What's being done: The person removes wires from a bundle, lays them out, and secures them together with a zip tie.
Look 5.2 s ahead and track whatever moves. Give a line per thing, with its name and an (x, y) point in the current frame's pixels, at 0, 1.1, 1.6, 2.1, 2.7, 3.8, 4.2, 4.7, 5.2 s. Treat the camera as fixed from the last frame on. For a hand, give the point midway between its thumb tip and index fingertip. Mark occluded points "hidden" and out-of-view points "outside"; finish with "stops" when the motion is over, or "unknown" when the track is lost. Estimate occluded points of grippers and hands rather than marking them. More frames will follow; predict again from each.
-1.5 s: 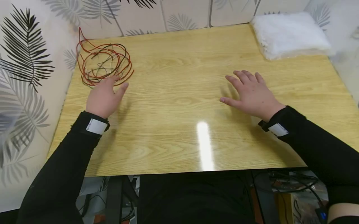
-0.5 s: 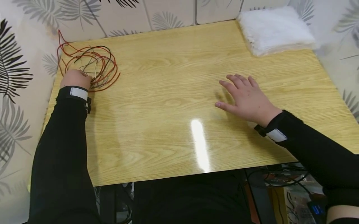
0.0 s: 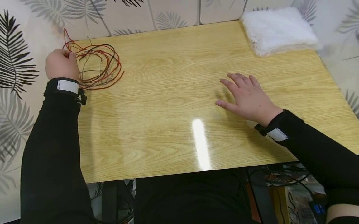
thin purple wire: (79, 57) hidden hidden (163, 77) (167, 72) (167, 73) (168, 74) (174, 76) (187, 91)

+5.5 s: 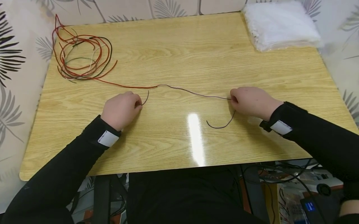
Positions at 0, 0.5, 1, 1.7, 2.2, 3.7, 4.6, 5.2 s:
thin purple wire: (190, 91) (196, 99) (194, 100) (190, 100) stops
red wire: (95, 78) (95, 78) (95, 78) (95, 78) (95, 78) (78, 84) (82, 82) (104, 88)
left hand: (145, 107) (137, 113) (134, 109) (132, 112) (130, 113) (122, 119) (120, 121) (128, 117)
right hand: (231, 103) (242, 96) (242, 96) (243, 103) (244, 104) (162, 84) (156, 87) (182, 91)

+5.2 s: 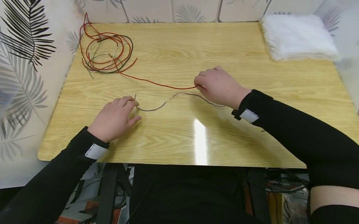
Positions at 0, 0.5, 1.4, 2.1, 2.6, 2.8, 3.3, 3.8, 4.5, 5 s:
red wire: (130, 77) (160, 100) (196, 111) (197, 114) stops
left hand: (143, 112) (157, 101) (157, 108) (156, 108) (158, 108) (157, 107) (143, 94) (126, 74) (125, 72) (131, 74)
right hand: (197, 91) (221, 102) (251, 105) (250, 106) (245, 104) (243, 105) (236, 113) (237, 115) stops

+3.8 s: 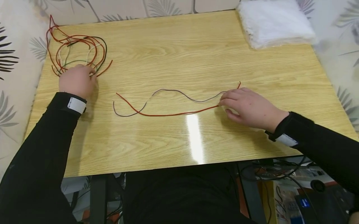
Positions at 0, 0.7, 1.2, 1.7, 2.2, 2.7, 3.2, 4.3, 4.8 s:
thin green wire: (79, 60) (73, 63) (76, 63) (113, 75) (152, 86) (186, 111) (183, 120) (172, 121) (176, 131)
left hand: (102, 78) (101, 75) (107, 77) (120, 86) (155, 97) (181, 112) (178, 122) (136, 108) (136, 108)
right hand: (220, 109) (222, 110) (221, 110) (221, 111) (220, 111) (222, 111) (218, 112) (163, 102) (166, 99)

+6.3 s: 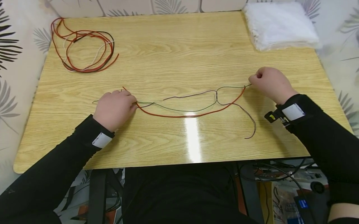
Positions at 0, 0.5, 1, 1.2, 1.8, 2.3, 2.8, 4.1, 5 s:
thin purple wire: (202, 93) (202, 93) (202, 93) (202, 93) (202, 93) (202, 93) (202, 93) (196, 94) (193, 95)
red wire: (185, 116) (185, 116) (185, 116) (185, 116) (185, 116) (185, 116) (185, 116) (188, 103) (189, 97)
thin green wire: (191, 111) (185, 127) (185, 128) (185, 129) (187, 107) (185, 117) (185, 116) (188, 102) (189, 96)
left hand: (140, 106) (140, 105) (140, 106) (140, 106) (140, 106) (140, 106) (140, 106) (134, 107) (131, 102)
right hand: (251, 84) (229, 88) (204, 103) (204, 103) (226, 94) (220, 100) (212, 106) (243, 104) (245, 95)

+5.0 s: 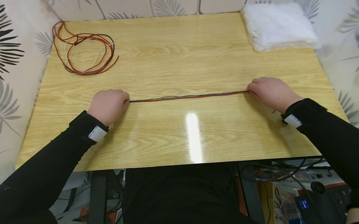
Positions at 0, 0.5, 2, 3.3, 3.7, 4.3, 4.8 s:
thin purple wire: (192, 96) (193, 92) (190, 88) stops
thin green wire: (188, 96) (187, 99) (186, 109) stops
red wire: hidden hidden (85, 37) (97, 41) (92, 38) (116, 49) (129, 66)
left hand: (131, 104) (128, 102) (101, 77) (87, 60) (84, 50) (124, 69) (159, 106)
right hand: (244, 95) (245, 94) (223, 111) (221, 115) (219, 113) (222, 112) (215, 108)

